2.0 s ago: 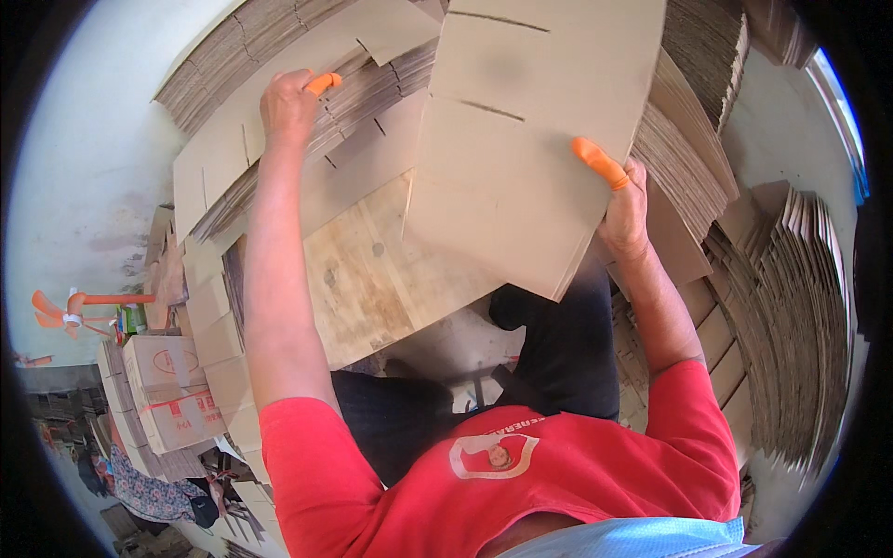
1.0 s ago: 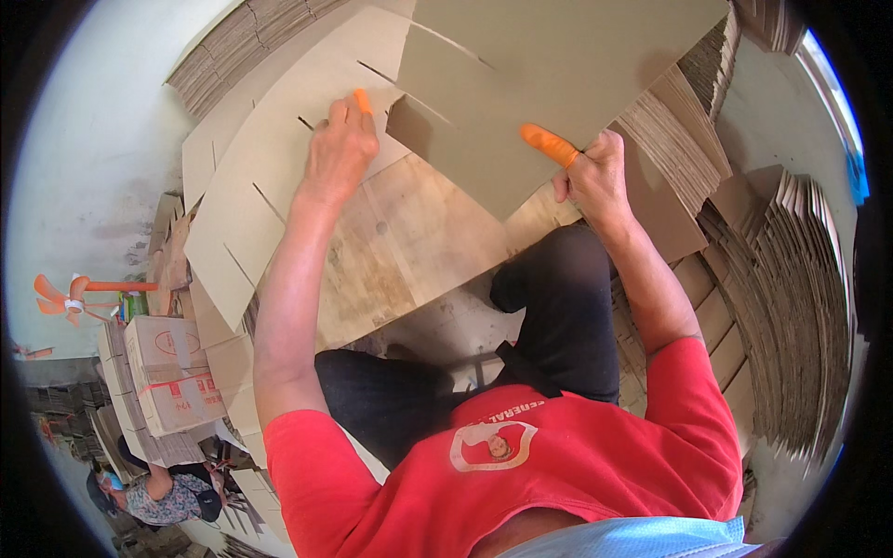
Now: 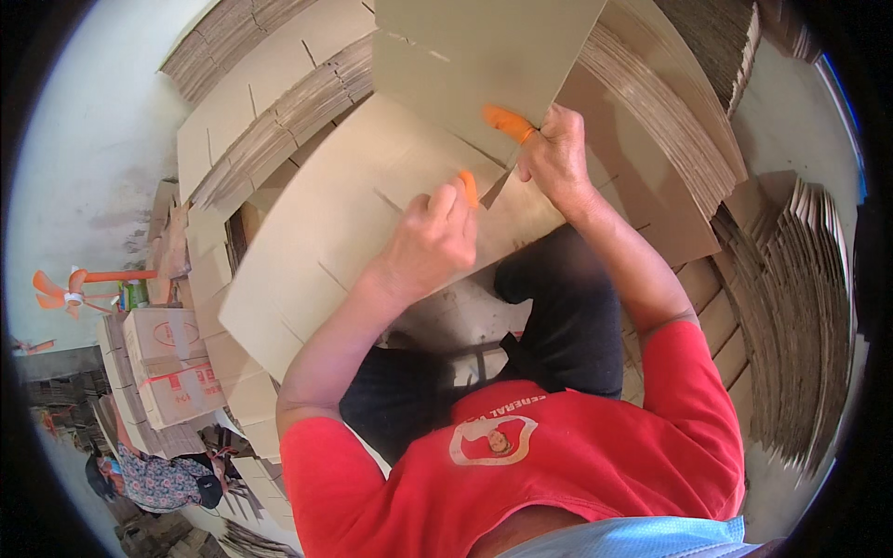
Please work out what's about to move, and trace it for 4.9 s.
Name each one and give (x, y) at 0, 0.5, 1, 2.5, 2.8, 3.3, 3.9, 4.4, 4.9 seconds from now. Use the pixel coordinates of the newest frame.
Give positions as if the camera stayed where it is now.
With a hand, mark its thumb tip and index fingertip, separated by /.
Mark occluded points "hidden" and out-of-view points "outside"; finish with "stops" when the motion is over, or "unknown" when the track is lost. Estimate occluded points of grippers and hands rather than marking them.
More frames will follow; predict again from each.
short slotted cardboard sheet: (481, 63) (508, 55) (507, 56) (496, 56) (476, 45) (490, 50) (486, 57) (485, 51) (436, 63)
long slotted cardboard strip: (356, 230) (467, 247) stops
long slotted cardboard strip: (265, 84) (262, 75) (276, 75) (300, 153) (343, 191) (403, 208) stops
long slotted cardboard strip: hidden hidden hidden (262, 74) (262, 74) (267, 73) (270, 71) (271, 94) (250, 177)
left hand: (445, 221)/(460, 189) (329, 54)/(317, 50) (335, 58)/(338, 48) (377, 124)/(389, 111) (451, 170)/(455, 152) (329, 50)/(319, 47) (332, 37)/(331, 23) (356, 68)/(366, 50) (342, 122)/(350, 95)
right hand: (507, 124)/(496, 112) (522, 149)/(509, 123) (512, 144)/(509, 127) (516, 116)/(511, 98) (501, 105)/(512, 101) (510, 137)/(529, 133) (508, 139)/(527, 137) (507, 139)/(524, 132) (520, 149)/(518, 131)

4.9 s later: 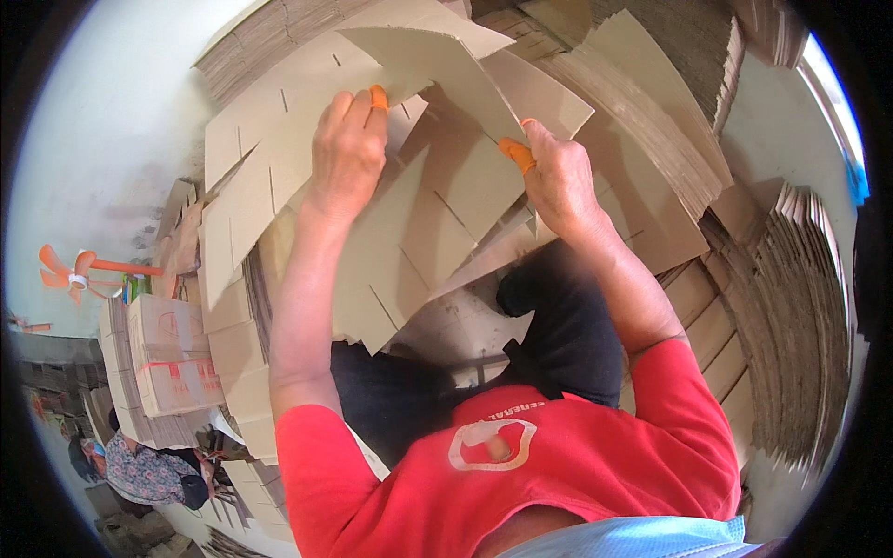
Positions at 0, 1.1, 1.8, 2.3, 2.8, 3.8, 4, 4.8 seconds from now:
short slotted cardboard sheet: (453, 77) (448, 165) (521, 194) (529, 198) hidden hidden hidden (498, 297)
long slotted cardboard strip: (481, 254) (481, 254) (481, 254) (481, 254) (416, 272) (406, 281) stops
long slotted cardboard strip: (426, 223) (426, 223) (426, 223) (426, 223) (426, 223) (360, 242) (364, 245) (310, 287)
long slotted cardboard strip: (286, 160) (358, 196) (339, 207) stops
short slotted cardboard sheet: hidden (597, 148) (616, 164) (650, 179) (479, 174) (409, 190) (416, 191) (439, 216)
left hand: (371, 122)/(380, 99) (355, 240)/(302, 203) (499, 241)/(466, 169) (501, 216)/(467, 155) (397, 266)/(395, 256) (320, 222)/(311, 209) (321, 216)/(314, 207) (321, 217)/(302, 200)
right hand: (522, 153)/(521, 138) (455, 123)/(456, 112) (656, 170)/(673, 150) (723, 104)/(743, 53) (542, 95)/(503, 37) (444, 154)/(446, 129) (459, 159)/(454, 137) (429, 191)/(412, 183)

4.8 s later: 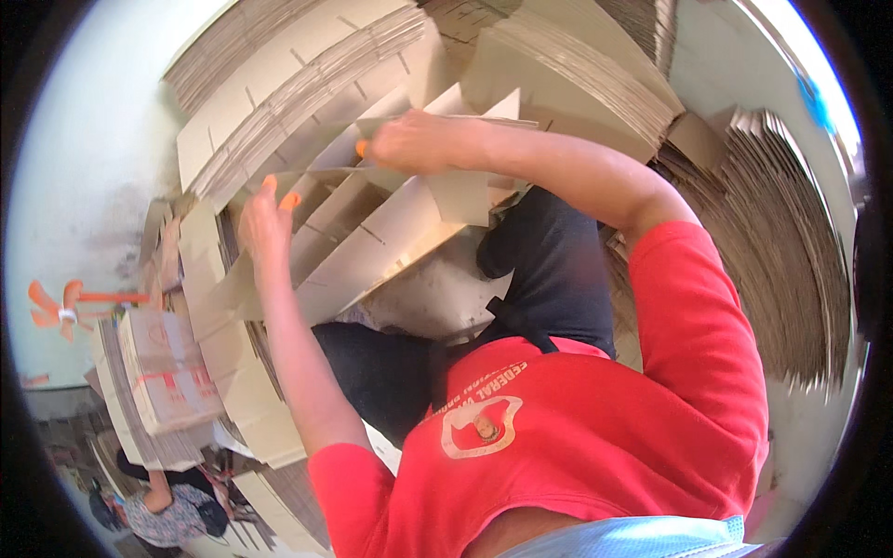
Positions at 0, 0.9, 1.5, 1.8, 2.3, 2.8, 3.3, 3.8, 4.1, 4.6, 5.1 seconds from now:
long slotted cardboard strip: (384, 244) (381, 237) (364, 264) (367, 262) (369, 262) (369, 259) (372, 258) (392, 213) (396, 211) (355, 258) (331, 298)
short slotted cardboard sheet: (405, 179) (447, 202) stops
short slotted cardboard sheet: (551, 91) (569, 96) (320, 181) (316, 187) (319, 214) (324, 222) (334, 222) (386, 235) stops
short slotted cardboard sheet: hidden hidden (541, 97) (541, 97) (541, 97) (541, 97) (541, 97) (541, 97) (560, 113) (527, 99) (276, 231)
left hand: (293, 198)/(274, 185) (325, 247)/(294, 232) (345, 260)/(340, 255) (345, 259)/(340, 254) (342, 255)/(340, 252) (343, 253)/(339, 249) (348, 255)/(343, 250) (350, 264)/(325, 243) (335, 272)/(308, 253) (316, 298)/(287, 279) (307, 298)/(303, 291)
right hand: (391, 152)/(375, 149) (622, 50)/(636, 34) (356, 121)/(316, 94) (339, 121)/(302, 98) (337, 188)/(308, 179) (331, 205)/(293, 192) (373, 205)/(344, 195) (551, 86)/(552, 62) (598, 110)/(607, 86) (527, 6)/outside (273, 192)/(245, 173)

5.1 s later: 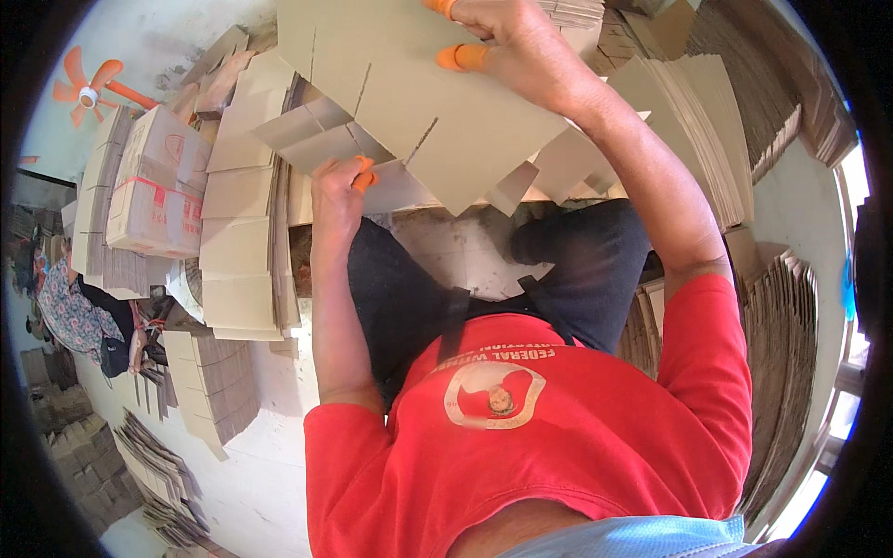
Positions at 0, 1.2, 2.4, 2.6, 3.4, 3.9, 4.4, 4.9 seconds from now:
long slotted cardboard strip: (398, 188) (440, 166) (239, 56) (194, 124) (257, 135) (321, 85) stops
short slotted cardboard sheet: (426, 84) (367, 153) hidden hidden hidden hidden hidden hidden
short slotted cardboard sheet: (656, 126) (656, 126) (656, 126) (646, 146) (680, 126) (715, 77) (675, 58) (687, 57)
left hand: (369, 177)/(370, 167) (369, 171)/(364, 151) (227, 160)/(221, 132) (213, 193)/(208, 184) (300, 141)/(284, 142) outside outside (519, 20)/(535, 11)
right hand: (445, 50)/(429, 17) (387, 171)/(386, 144) (662, 106)/(683, 73) (684, 175)/(696, 151) (707, 152)/(723, 157) (684, 129)/(681, 132) (657, 104)/(653, 97) (661, 102)/(661, 94)

